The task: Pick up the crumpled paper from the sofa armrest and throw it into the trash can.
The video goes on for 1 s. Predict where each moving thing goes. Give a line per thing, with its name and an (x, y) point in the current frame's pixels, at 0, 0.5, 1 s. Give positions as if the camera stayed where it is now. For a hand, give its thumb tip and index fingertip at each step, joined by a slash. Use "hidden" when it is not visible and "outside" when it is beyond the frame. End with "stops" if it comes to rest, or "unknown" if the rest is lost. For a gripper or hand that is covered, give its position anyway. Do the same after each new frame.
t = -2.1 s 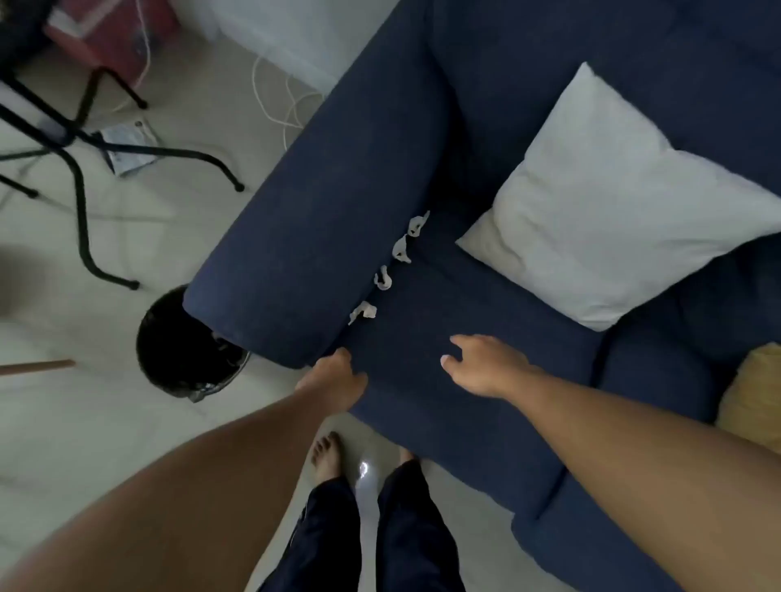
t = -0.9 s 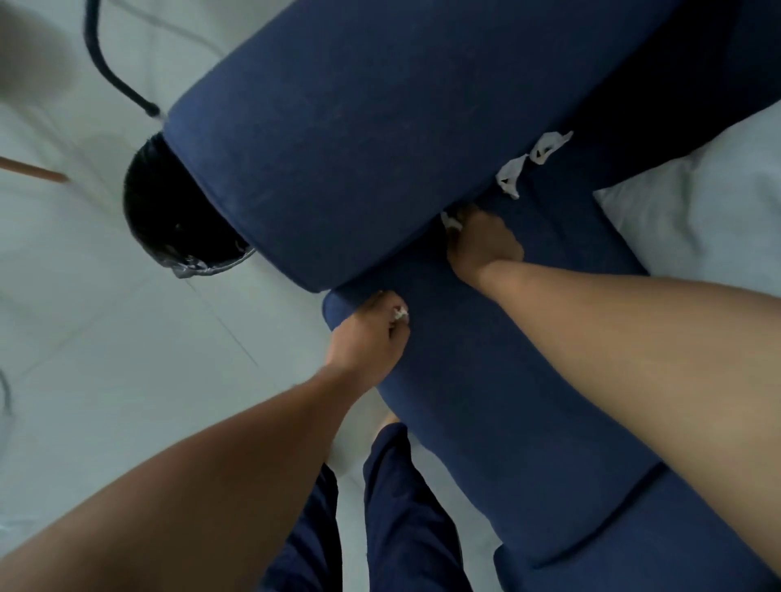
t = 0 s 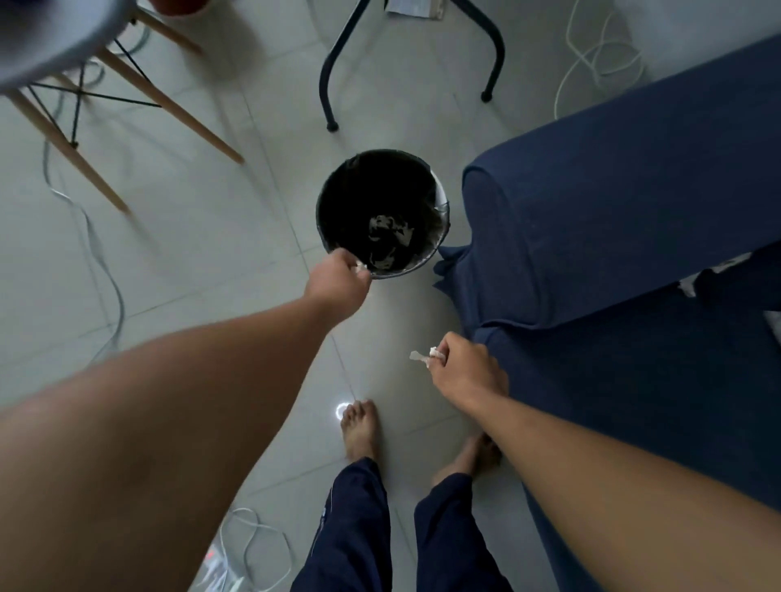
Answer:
crumpled white paper: (428, 355) (411, 280) (380, 239)
left hand: (360, 269)/(356, 270) (355, 273)/(345, 234) (335, 297)/(333, 258)
right hand: (436, 352)/(442, 359) (421, 280)/(428, 285) (369, 254)/(406, 209)

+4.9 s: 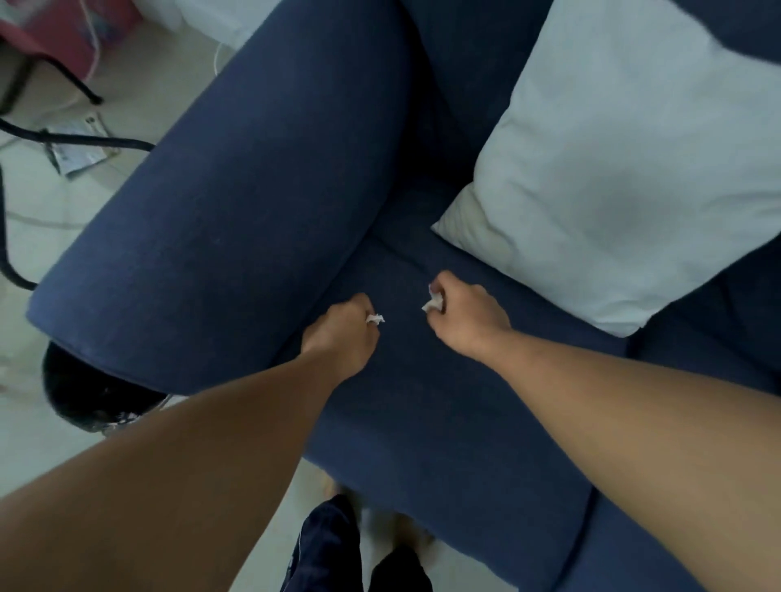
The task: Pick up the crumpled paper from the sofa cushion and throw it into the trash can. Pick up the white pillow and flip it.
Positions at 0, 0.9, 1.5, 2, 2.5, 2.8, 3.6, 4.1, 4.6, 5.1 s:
crumpled white paper: (375, 319) (221, 489) (31, 443) hidden hidden hidden hidden hidden hidden hidden
crumpled white paper: (433, 302) (305, 450) (132, 442) (46, 392) hidden hidden hidden hidden hidden hidden
white pillow: (622, 171) (622, 171) (622, 171) (622, 171) (622, 171) (622, 171) (622, 171) (622, 171) (622, 171) (582, 191)
left hand: (369, 318)/(369, 321) (218, 491)/(218, 484) (17, 443)/(33, 458) (13, 480)/outside (34, 501)/(22, 465) (79, 504)/(69, 463) (316, 437)/(305, 395) (449, 391)/(434, 347) (570, 288)/(556, 240) (670, 130)/(717, 20)
right hand: (431, 307)/(434, 299) (304, 447)/(309, 455) (128, 447)/(134, 445) (38, 396)/(42, 385) (103, 482)/(133, 427) (166, 482)/(190, 434) (451, 425)/(462, 377) (589, 421)/(597, 381) (672, 392)/(685, 357) (691, 344)/(699, 320)

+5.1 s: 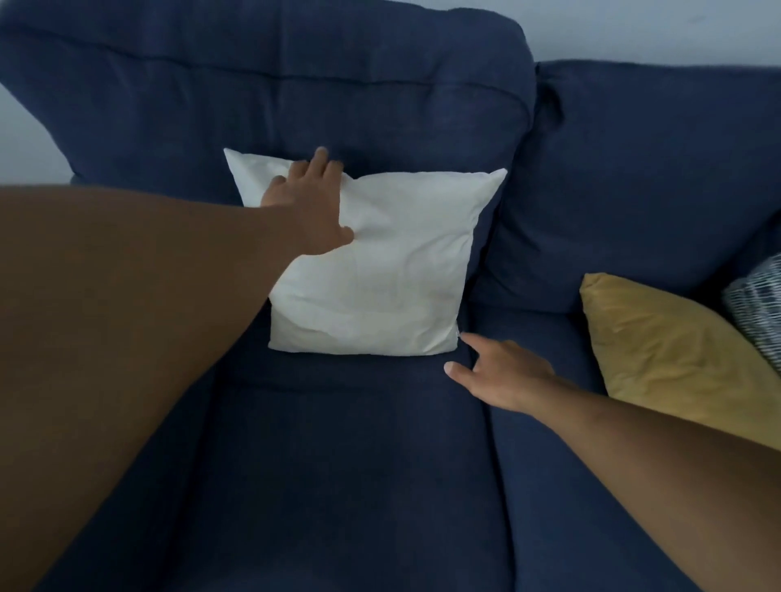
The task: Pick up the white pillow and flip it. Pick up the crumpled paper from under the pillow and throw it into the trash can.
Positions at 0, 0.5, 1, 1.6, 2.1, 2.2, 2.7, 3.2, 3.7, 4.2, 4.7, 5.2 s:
white pillow: (370, 259) (367, 303) (361, 433) (360, 453) (355, 449) stops
crumpled white paper: hidden hidden (299, 302) (299, 302) (302, 297) (310, 306) (302, 331) (311, 326) (297, 345) (190, 461) outside outside
crumpled white paper: hidden hidden (339, 299) (339, 299) (339, 299) (339, 299) (331, 298) (336, 306) (356, 336) (247, 414) outside outside
left hand: (349, 233)/(334, 164) (350, 331)/(342, 267) (329, 491)/(330, 406) (304, 390)/(304, 395) (311, 296)/(310, 304) (312, 305)/(314, 309) (300, 329)/(299, 335) (309, 323)/(307, 328) (292, 339)/(293, 350) (179, 462)/(189, 471) outside outside
right hand: (446, 359)/(458, 329) (399, 185)/(419, 173) (372, 373)/(383, 332) (376, 409)/(382, 363) (388, 410)/(389, 366) (394, 388)/(396, 373) (324, 295)/(341, 300) (343, 308)/(346, 312) (368, 334)/(373, 338) (257, 403)/(260, 401) outside outside

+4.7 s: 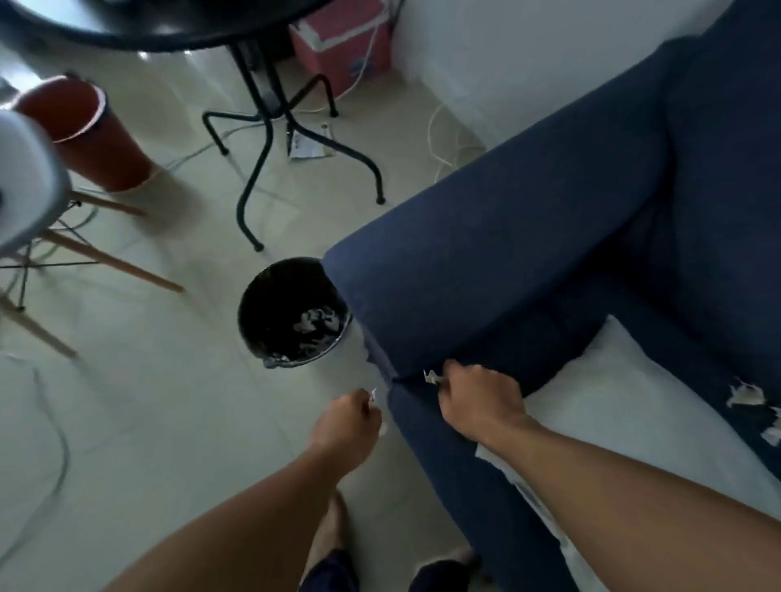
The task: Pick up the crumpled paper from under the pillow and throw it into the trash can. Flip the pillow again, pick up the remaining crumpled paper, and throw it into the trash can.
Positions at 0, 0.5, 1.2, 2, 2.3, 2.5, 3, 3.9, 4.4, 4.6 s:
crumpled white paper: (375, 404) (239, 354) hidden hidden hidden hidden hidden hidden hidden hidden
crumpled white paper: (432, 377) (296, 360) (286, 299) hidden hidden hidden hidden hidden hidden hidden
crumpled white paper: (746, 394) (746, 394) (746, 394) (746, 394) (746, 394) (746, 394) (746, 394) (746, 403) (727, 398) (723, 393)
left hand: (370, 405)/(368, 418) (239, 357)/(235, 371) (221, 394)/(216, 375) (395, 414)/(391, 400) (509, 411)/(501, 397) (601, 423)/(594, 410) (779, 458)/(769, 444) (739, 399)/(746, 393) (725, 399)/(719, 396) (721, 388)/(718, 390)
right hand: (443, 381)/(450, 385) (304, 364)/(308, 365) (279, 370)/(277, 346) (475, 424)/(481, 410) (636, 476)/(630, 444) (753, 524)/(742, 500) outside outside (777, 439)/(769, 434) outside

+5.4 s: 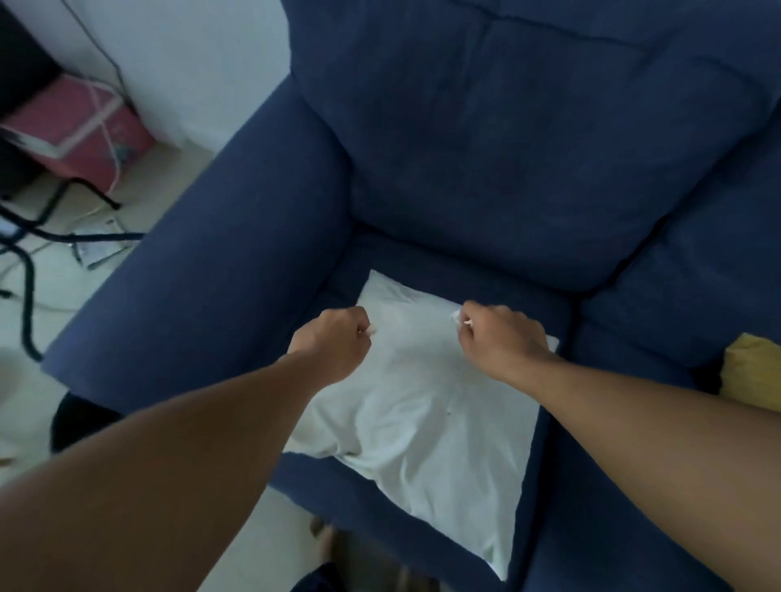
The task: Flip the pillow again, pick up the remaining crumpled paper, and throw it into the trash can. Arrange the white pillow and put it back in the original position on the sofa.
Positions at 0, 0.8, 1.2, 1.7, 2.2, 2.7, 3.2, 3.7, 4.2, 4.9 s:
crumpled white paper: (370, 330) (114, 495) (30, 501) outside hidden hidden hidden hidden hidden hidden
crumpled white paper: (461, 319) (182, 448) (113, 480) (26, 459) (9, 474) hidden hidden hidden hidden hidden
left hand: (360, 328)/(365, 330) (107, 497)/(108, 507) (26, 496)/(29, 510) outside outside (72, 538)/(71, 510) (184, 461)/(188, 438) (335, 376)/(330, 358) (373, 357)/(353, 346) (374, 333)/(340, 339)
right hand: (467, 317)/(465, 324) (180, 451)/(191, 454) (113, 486)/(116, 479) (29, 461)/(31, 456) (46, 501)/(66, 453) (139, 493)/(155, 454) (251, 421)/(271, 396) (478, 384)/(485, 385) (532, 419)/(543, 399) (503, 405)/(527, 387)

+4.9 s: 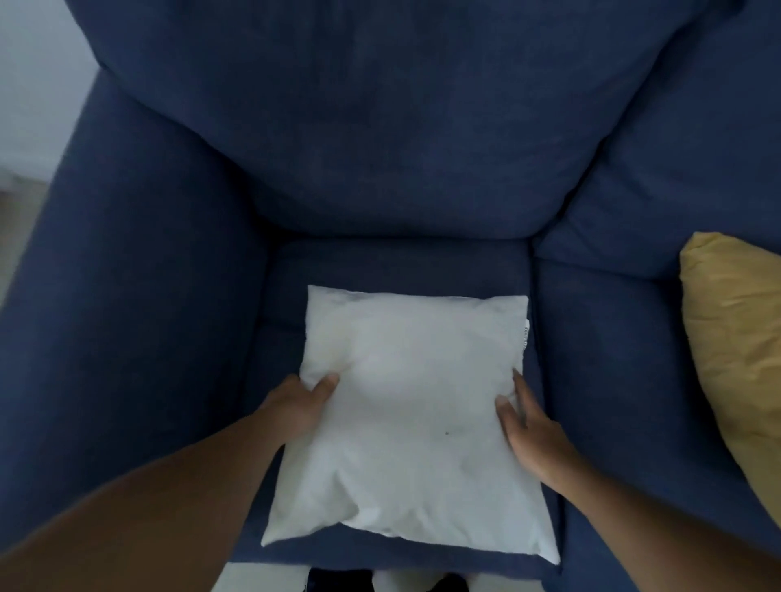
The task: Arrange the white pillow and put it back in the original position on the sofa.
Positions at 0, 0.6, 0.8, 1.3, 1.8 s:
white pillow: (412, 415) (422, 350) (431, 243) (448, 169) (433, 176)
left hand: (337, 367)/(300, 380) (335, 263)/(330, 303) (294, 166)/(313, 208) (413, 178)/(409, 128) (339, 158)/(289, 64)
right hand: (500, 394)/(516, 362) (529, 293)/(536, 300) (560, 234)/(546, 237) (516, 179)/(517, 138) (549, 135)/(573, 67)

